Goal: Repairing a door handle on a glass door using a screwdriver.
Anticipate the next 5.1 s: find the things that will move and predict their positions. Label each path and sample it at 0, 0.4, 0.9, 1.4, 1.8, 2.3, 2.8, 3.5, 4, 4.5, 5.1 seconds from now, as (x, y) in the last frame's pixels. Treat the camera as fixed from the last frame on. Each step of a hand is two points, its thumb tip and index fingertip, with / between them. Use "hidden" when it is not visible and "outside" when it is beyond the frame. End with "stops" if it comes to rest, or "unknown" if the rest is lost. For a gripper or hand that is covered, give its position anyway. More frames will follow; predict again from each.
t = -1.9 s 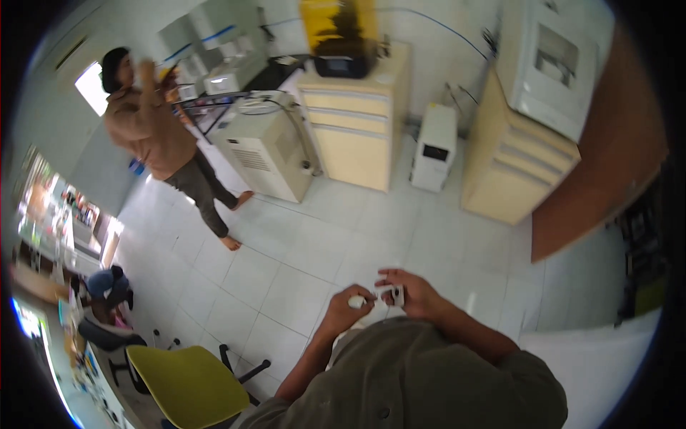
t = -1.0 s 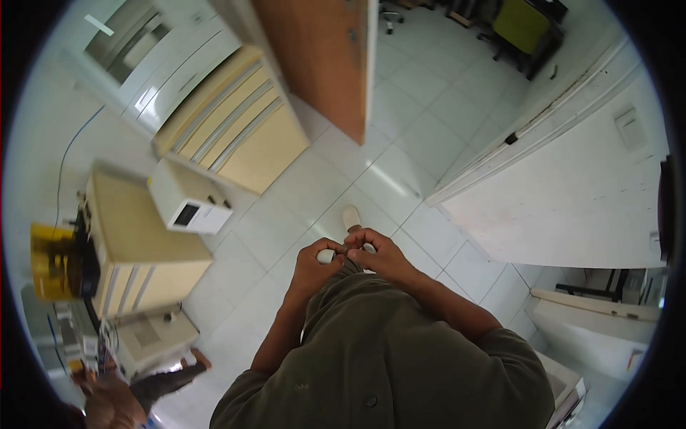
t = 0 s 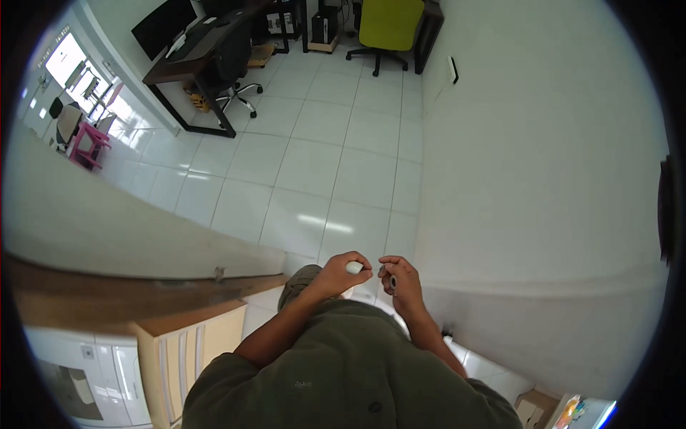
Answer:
white lever door handle: (354, 268) (326, 159) (267, 118) (191, 136) (157, 156) (117, 136) (95, 175) (93, 166) (101, 150) (102, 135) (104, 121)
white handle cover plate: (392, 282) (424, 191) (326, 118) (237, 104) (188, 101) (148, 101) hidden hidden hidden hidden hidden
left hand: (366, 277)/(365, 273) (339, 159)/(337, 160) (277, 113)/(276, 117) (198, 127)/(198, 133) (159, 147)/(161, 152) (120, 129)/(121, 133) (98, 168)/(99, 172) (95, 161)/(95, 166) (102, 148)/(102, 152) (103, 166)/(102, 171) (106, 118)/(105, 122)
right hand: (388, 271)/(380, 263) (428, 177)/(422, 172) (320, 111)/(316, 112) (221, 73)/(223, 74) (168, 105)/(168, 106) (143, 104)/(142, 106) (103, 128)/(105, 130) (157, 104)/(161, 106) (149, 121)/(150, 123) (130, 96)/(131, 98) (139, 88)/(139, 90)

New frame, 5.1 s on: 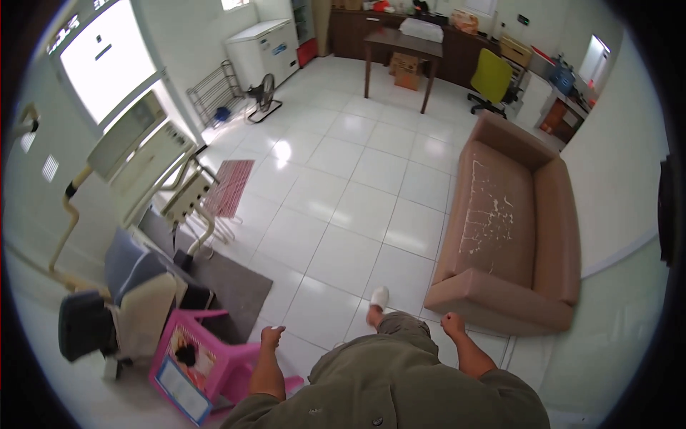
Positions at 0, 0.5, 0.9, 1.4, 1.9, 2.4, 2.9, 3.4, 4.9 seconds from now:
white lever door handle: (275, 328) (277, 272) (281, 228) (286, 180) (256, 166) (231, 156) (212, 148) (185, 124) (167, 94)
frosted glass door with white frame: (126, 86) (126, 86) (126, 86) (126, 86) (126, 86) (126, 86) (126, 86) (126, 86) (144, 87)
left hand: (285, 326)/(279, 330) (302, 283)/(296, 288) (305, 245)/(300, 251) (293, 175)/(288, 185) (289, 222)/(287, 228) (269, 191)/(270, 197) (215, 144)/(214, 149) (187, 120)/(188, 123) (170, 86)/(167, 88)
right hand: (443, 319)/(443, 323) (436, 292)/(436, 297) (409, 197)/(405, 200) (403, 177)/(406, 182) (339, 131)/(347, 133) (281, 112)/(284, 113) (280, 106)/(283, 108) (254, 103)/(256, 106) (175, 80)/(173, 82)

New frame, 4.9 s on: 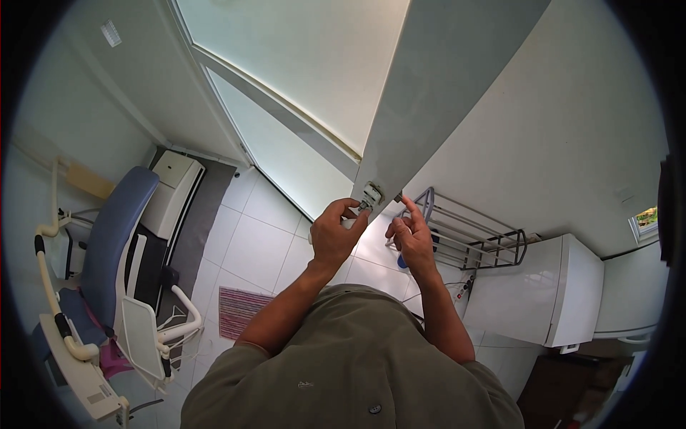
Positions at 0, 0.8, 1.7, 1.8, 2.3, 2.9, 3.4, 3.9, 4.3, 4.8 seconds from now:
white lever door handle: (312, 236) (308, 229) (308, 227) (308, 226) (316, 231) (324, 237) (326, 230) (325, 224) (327, 221) (320, 237)
frosted glass door with white frame: (311, 118) (307, 114) (307, 115) (305, 111) (298, 96) (238, 115) (264, 112) (278, 109) (292, 105) (302, 113)
left hand: (362, 215)/(355, 207) (361, 213)/(356, 206) (364, 210)/(357, 190) (364, 209)/(358, 189) (325, 214)/(323, 197) (339, 224)/(322, 202) (342, 218)/(326, 200) (343, 217)/(332, 200) (344, 213)/(336, 196) (323, 221)/(324, 219)
right hand: (395, 220)/(399, 198) (390, 227)/(397, 200) (386, 225)/(390, 200) (387, 223)/(390, 199) (395, 223)/(388, 219) (390, 189)/(380, 191) (377, 166)/(373, 181) (373, 169)/(371, 184) (378, 166)/(373, 179) (382, 234)/(377, 226)

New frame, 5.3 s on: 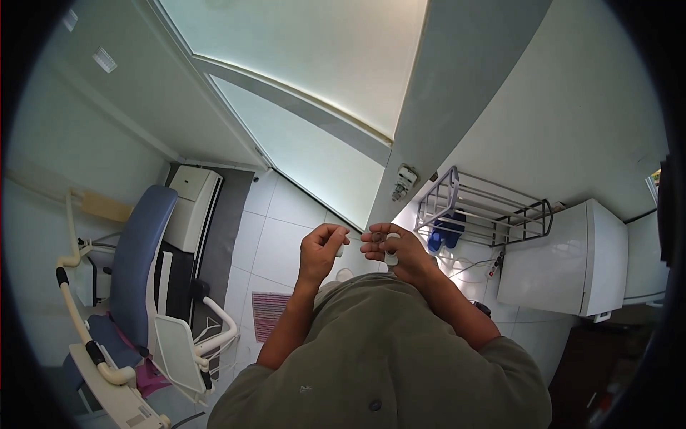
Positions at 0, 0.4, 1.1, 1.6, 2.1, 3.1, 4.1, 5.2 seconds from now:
white lever door handle: (340, 249) (338, 252) (326, 257) (317, 263) (327, 265) (327, 269) (356, 216) (356, 210)
white handle cover plate: (391, 249) (381, 251) (369, 257) (362, 269) (367, 266) (367, 268) (397, 262) hidden
small metal spring ring: hidden (365, 239) (343, 242) (334, 247) (338, 244) (339, 249) hidden hidden
frosted glass door with white frame: (316, 113) (316, 113) (316, 113) (316, 113) (316, 113) (316, 113) (316, 113) (296, 87)
left hand: (343, 234)/(347, 233) (356, 246)/(354, 231) (345, 252)/(342, 237) (334, 255)/(333, 243) (333, 249)/(335, 240) (313, 244)/(330, 243) (373, 212)/(369, 210) (361, 215)/(354, 196)
right hand: (383, 250)/(372, 233) (370, 250)/(356, 231) (353, 253)/(339, 240) (342, 251)/(335, 248) (348, 247)/(343, 241) (347, 253)/(340, 242) (390, 242)/(384, 234) (408, 190)/(405, 182)

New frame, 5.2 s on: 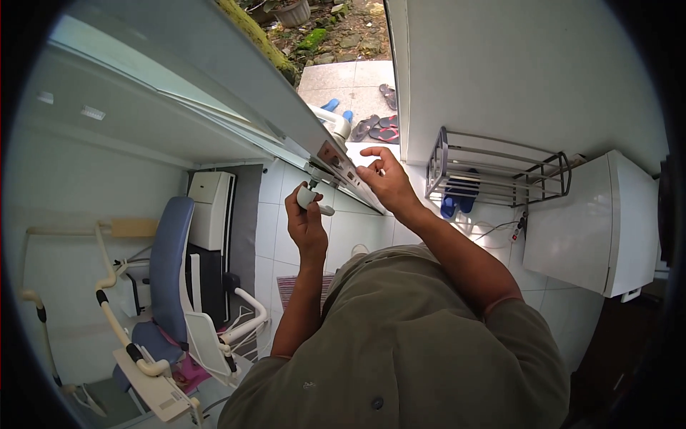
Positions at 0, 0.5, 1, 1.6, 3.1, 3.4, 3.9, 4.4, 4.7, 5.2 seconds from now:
white lever door handle: (310, 199) (309, 202) (306, 204) (309, 203) (327, 183) (328, 182) stops
frosted glass door with white frame: (236, 97) (198, 108) (197, 122) (192, 116) (251, 89) (252, 90) stops
left hand: (315, 204)/(307, 186) (309, 208)/(297, 189) (308, 215)/(297, 192) (311, 211)/(303, 189) (336, 192)/(324, 170) (345, 187)/(338, 174) (348, 182)/(345, 182) (338, 178)/(337, 179) (340, 178)/(339, 178) (345, 175)/(342, 176)
right hand: (360, 170)/(360, 161) (338, 189)/(338, 165) (337, 195)/(337, 167) (336, 193)/(340, 171) (347, 171)/(364, 162) (349, 172)/(367, 162) stops

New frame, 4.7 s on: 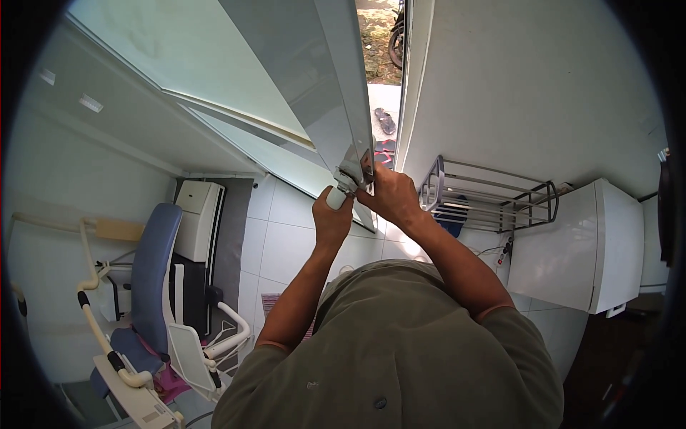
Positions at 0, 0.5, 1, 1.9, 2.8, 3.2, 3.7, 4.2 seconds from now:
frosted glass door with white frame: (270, 102) (268, 102) (266, 102) (269, 105) (266, 101) (266, 102) (268, 100) (256, 92)
right hand: (357, 190)/(373, 180) (358, 190)/(374, 181) (358, 191)/(373, 180) (357, 191)/(373, 180) (356, 191)/(372, 179) (355, 191)/(371, 178) (357, 189)/(372, 177) (376, 189)/(370, 171)

